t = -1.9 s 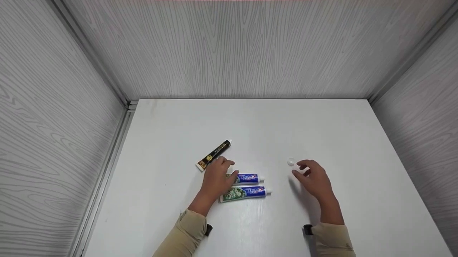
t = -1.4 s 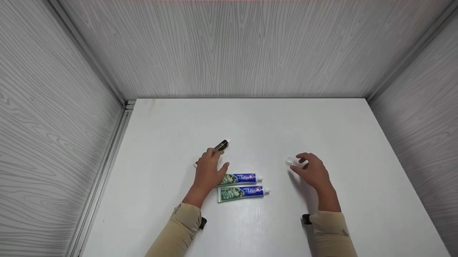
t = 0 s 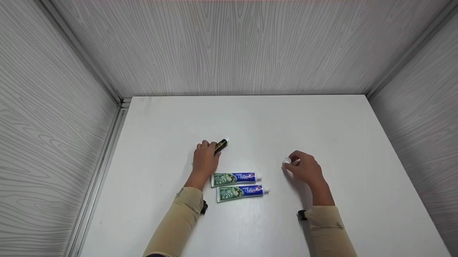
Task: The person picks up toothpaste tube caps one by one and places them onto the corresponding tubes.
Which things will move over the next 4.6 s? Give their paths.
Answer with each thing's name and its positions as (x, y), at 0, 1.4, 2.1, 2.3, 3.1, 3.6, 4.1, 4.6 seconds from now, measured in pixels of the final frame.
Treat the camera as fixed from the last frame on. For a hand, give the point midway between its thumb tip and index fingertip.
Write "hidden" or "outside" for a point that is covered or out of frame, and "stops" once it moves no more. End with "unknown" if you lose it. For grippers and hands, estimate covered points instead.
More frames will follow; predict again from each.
black toothpaste tube: (213, 152) (228, 163) (239, 175) (241, 176) (245, 180) stops
wide white cap: (287, 161) (281, 171) (274, 173) (273, 174) (269, 176) stops
left hand: (216, 144) (232, 158) (244, 170) (246, 172) (250, 176) stops
right hand: (283, 159) (278, 167) (269, 172) (267, 172) (264, 174) (262, 177) (261, 176) (266, 170)

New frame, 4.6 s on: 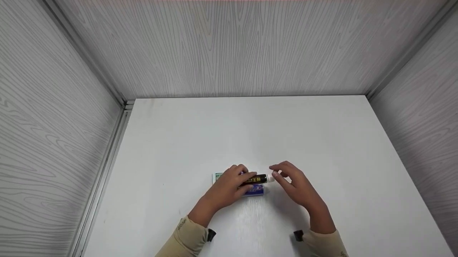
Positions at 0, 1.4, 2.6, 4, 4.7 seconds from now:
right hand: (267, 169) (266, 176) (267, 180) stops

